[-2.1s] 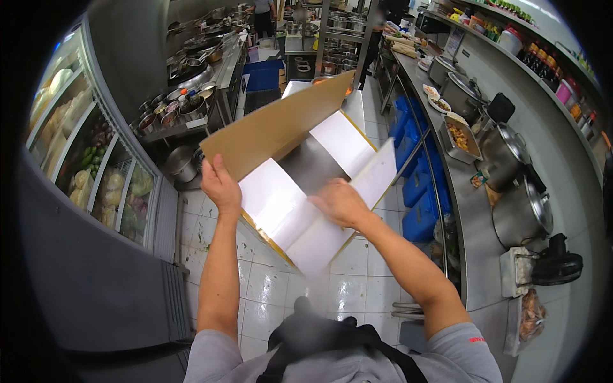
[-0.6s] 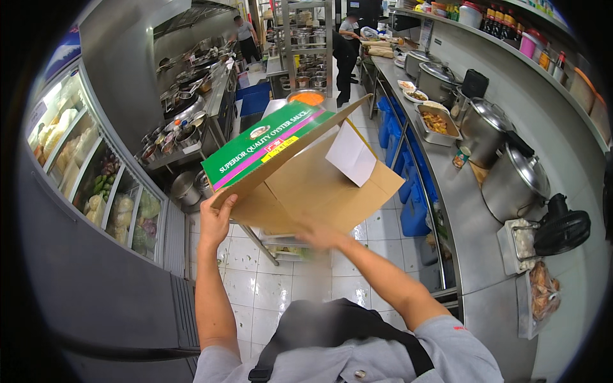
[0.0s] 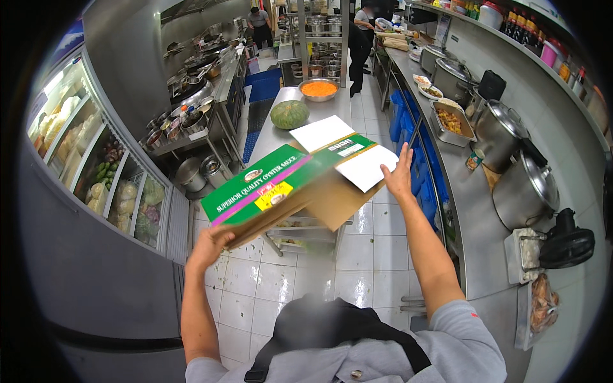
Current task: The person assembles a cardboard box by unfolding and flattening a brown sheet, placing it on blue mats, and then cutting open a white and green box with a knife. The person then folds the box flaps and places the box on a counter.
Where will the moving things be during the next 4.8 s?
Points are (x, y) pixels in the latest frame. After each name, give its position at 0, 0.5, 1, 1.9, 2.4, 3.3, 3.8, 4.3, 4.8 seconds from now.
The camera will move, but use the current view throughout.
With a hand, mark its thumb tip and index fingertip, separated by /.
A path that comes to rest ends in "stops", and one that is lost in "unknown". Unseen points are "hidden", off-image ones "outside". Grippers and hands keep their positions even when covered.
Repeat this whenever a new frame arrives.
green and white oyster sauce cardboard box: (299, 178) (302, 187) (293, 177) (392, 114) (346, 25) (230, 47) (219, 34) (240, 28) (252, 30)
left hand: (232, 236)/(235, 230) (253, 263)/(240, 251) (232, 230)/(239, 222) (271, 298)/(266, 294) (238, 317)/(239, 317) (184, 281)/(184, 286) (153, 158)/(154, 158) (175, 90)/(175, 88) (203, 74)/(203, 74)
right hand: (383, 165)/(408, 143) (323, 252)/(310, 222) (324, 228)/(312, 207) (436, 143)/(436, 139) (431, 29)/(443, 32) (251, 35)/(255, 38) (226, 20)/(229, 20) (247, 20)/(253, 18) (261, 17)/(266, 16)

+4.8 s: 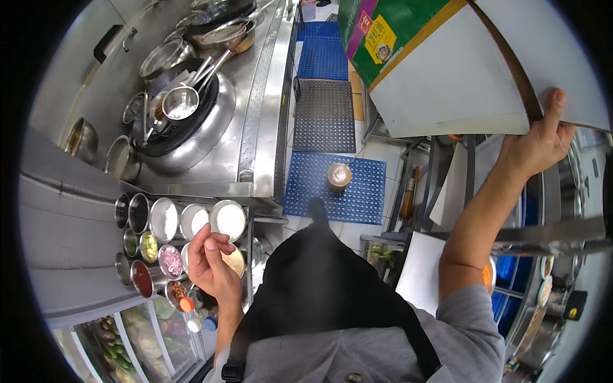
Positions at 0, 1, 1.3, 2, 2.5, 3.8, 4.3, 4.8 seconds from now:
green and white oyster sauce cardboard box: (455, 53) (408, 14) (424, 8) outside outside hidden hidden outside
left hand: (207, 241)/(205, 224) (257, 110)/(256, 106) (281, 143)/(269, 131) (290, 156)/(268, 145) (289, 162)/(268, 146) (291, 160)/(275, 156) (293, 129)/(280, 129) (305, 94)/(295, 97)
right hand: (563, 92)/(560, 88) (454, 2)/(456, 3) outside outside outside unknown

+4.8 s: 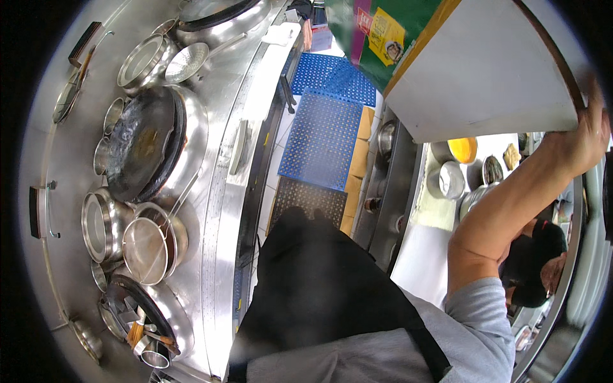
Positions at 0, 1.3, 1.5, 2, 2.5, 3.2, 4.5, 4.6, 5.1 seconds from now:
green and white oyster sauce cardboard box: (455, 57) outside outside outside outside outside outside stops
left hand: (259, 313)/(249, 307) (321, 157)/(319, 163) (337, 138)/(338, 142) (338, 108)/(339, 112) (422, 125)/(436, 143) (417, 114)/(433, 126) stops

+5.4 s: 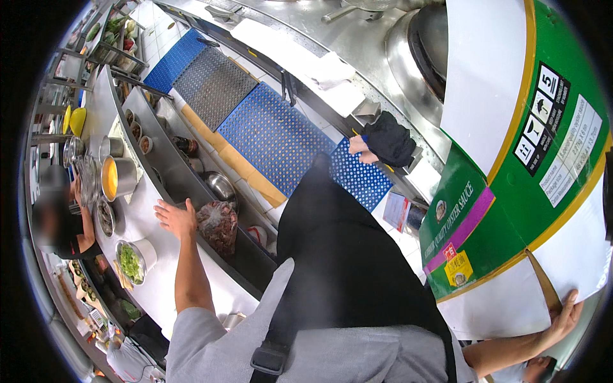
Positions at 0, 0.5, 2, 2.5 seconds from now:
green and white oyster sauce cardboard box: (515, 182) (515, 181) (396, 64) outside

